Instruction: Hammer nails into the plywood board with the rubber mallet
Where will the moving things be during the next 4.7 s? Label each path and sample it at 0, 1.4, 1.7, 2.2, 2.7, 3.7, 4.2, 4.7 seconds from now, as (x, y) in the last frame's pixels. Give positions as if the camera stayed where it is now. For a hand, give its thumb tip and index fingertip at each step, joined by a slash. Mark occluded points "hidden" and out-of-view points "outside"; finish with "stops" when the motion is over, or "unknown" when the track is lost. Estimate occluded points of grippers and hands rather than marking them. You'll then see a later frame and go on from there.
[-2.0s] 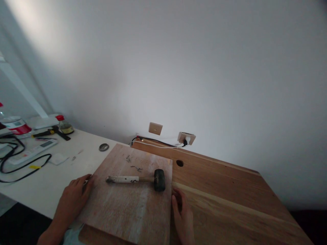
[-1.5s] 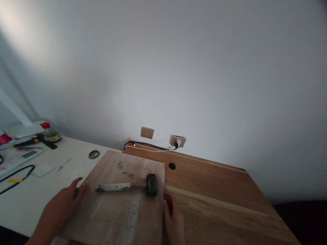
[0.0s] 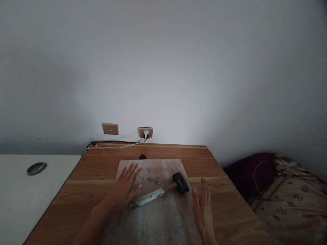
rubber mallet with white handle: (163, 191) (171, 202) (176, 200) (181, 203) (189, 207) (197, 225) (194, 210) (199, 215)
left hand: (138, 185)/(142, 170) (156, 185)/(165, 178) (154, 184)/(164, 178) (154, 183)/(165, 178) (154, 182)/(164, 177) (155, 182)/(160, 179) (161, 185)/(162, 185) (162, 187)/(165, 186)
right hand: (194, 190)/(201, 179) (171, 189)/(172, 190) (182, 185)/(172, 190) unknown

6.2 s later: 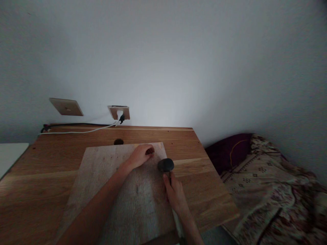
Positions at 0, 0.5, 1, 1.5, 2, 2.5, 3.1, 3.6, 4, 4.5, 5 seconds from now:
rubber mallet with white handle: (173, 194) (164, 177) (163, 180) stops
left hand: (150, 155)/(153, 153) (150, 155)/(156, 151) (150, 155)/(156, 151) (151, 155)/(156, 149) (150, 156)/(156, 151) (150, 155)/(156, 150) (151, 156)/(156, 150) (149, 155)/(156, 150) (149, 152)/(154, 149) (128, 163)/(131, 158) (141, 153)/(144, 153)
right hand: (162, 174)/(162, 179) (161, 153)/(158, 157) (162, 156)/(158, 159) (162, 158)/(157, 161) (159, 160)/(154, 162) (159, 159)/(155, 162) (160, 159)/(155, 162) (158, 160)/(154, 163) (158, 159)/(155, 162) stops

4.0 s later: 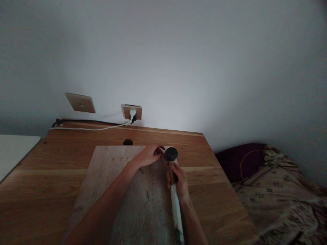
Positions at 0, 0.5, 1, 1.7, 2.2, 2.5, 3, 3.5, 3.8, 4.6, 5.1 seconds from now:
left hand: (160, 156)/(165, 152) (137, 165)/(141, 161) (151, 156)/(154, 156) (151, 156)/(157, 156) (153, 158)/(157, 159) (152, 158)/(160, 154) (153, 158)/(159, 155) (153, 158)/(160, 152) (153, 158)/(160, 153) (153, 158)/(160, 153) (145, 166)/(147, 157)
right hand: (171, 164)/(167, 167) (172, 163)/(166, 164) (172, 164)/(166, 164) (171, 164)/(166, 166) (168, 164)/(162, 167) (167, 164)/(160, 168) (166, 165)/(161, 169) (166, 165)/(162, 169) (167, 165)/(161, 168) (164, 166)/(159, 169) (170, 164)/(164, 162)

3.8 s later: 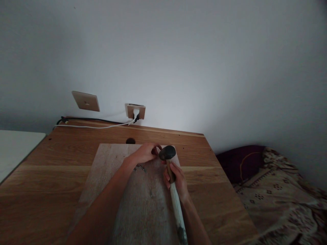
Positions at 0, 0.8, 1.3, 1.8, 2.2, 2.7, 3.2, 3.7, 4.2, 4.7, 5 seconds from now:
rubber mallet with white handle: (174, 188) (170, 189) (175, 186) (175, 185) (174, 185) (175, 185) (163, 183) (162, 187) (168, 180) (166, 181) (164, 181)
small metal nail: hidden hidden hidden hidden (150, 160) (152, 154) (149, 152) (149, 152) hidden hidden hidden
small metal nail: (151, 193) (151, 193) (151, 193) (151, 193) (151, 193) (151, 193) (151, 193) (151, 193) (150, 194) (148, 151) (145, 153)
left hand: (154, 157)/(162, 152) (154, 157)/(162, 152) (147, 165)/(149, 156) (143, 168)/(147, 166) (146, 166)/(149, 165) (148, 157)/(151, 158) (150, 157)/(154, 150) (149, 158)/(152, 148) (149, 196)/(152, 197) (147, 154)/(150, 153) (142, 156)/(145, 157)
right hand: (169, 163)/(163, 166) (166, 165)/(161, 167) (173, 162)/(166, 161) (171, 163)/(167, 165) (172, 163)/(167, 165) (172, 163)/(165, 161) (158, 159)/(155, 163) (157, 163)/(153, 164) (165, 158)/(159, 157) (163, 158)/(157, 158) (161, 160)/(155, 159)

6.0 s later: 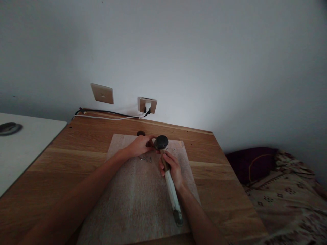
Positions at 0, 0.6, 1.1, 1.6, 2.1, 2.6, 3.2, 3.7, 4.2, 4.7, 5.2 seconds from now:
rubber mallet with white handle: (168, 174) (168, 174) (169, 173) (169, 173) (169, 173) (163, 172) (161, 174) (166, 172) (169, 169) (169, 168) (163, 172)
left hand: (152, 149)/(159, 141) (149, 148)/(154, 142) (147, 152)/(149, 153) (147, 147)/(148, 146) (146, 147)/(148, 147) (145, 148)/(151, 144) (148, 149)/(152, 141) (147, 155)/(151, 146) (153, 159)/(152, 158) (153, 156)/(153, 156) (142, 145)/(143, 145)
right hand: (163, 154)/(158, 156) (163, 152)/(157, 154) (165, 152)/(159, 154) (165, 152)/(159, 153) (164, 152)/(159, 154) (158, 150)/(154, 152) (154, 153)/(149, 155) (164, 149)/(158, 149) (170, 146)/(163, 146) (169, 146)/(163, 146) (161, 149)/(155, 150)

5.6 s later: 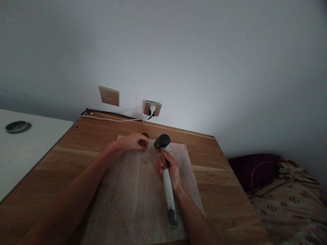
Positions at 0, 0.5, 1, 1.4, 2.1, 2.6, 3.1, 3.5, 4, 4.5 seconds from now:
rubber mallet with white handle: (167, 175) (164, 176) (161, 178) (159, 179) (158, 179) (167, 172) (167, 172) (165, 172) (163, 176) (150, 179)
left hand: (144, 149)/(145, 149) (142, 148)/(145, 149) (145, 151)/(147, 148) (144, 151)/(149, 144) (141, 150)/(148, 146) (147, 160)/(148, 158) (140, 145)/(143, 146) (140, 147)/(142, 148) (138, 149)/(142, 149) (138, 150)/(143, 142)
right hand: (164, 152)/(158, 153) (161, 153)/(153, 153) (157, 155)/(150, 155) (154, 156)/(147, 158) (153, 156)/(146, 158) (166, 150)/(159, 150) (167, 150)/(159, 150) (164, 151)/(158, 151) (160, 153)/(155, 153) (146, 155)/(140, 156)

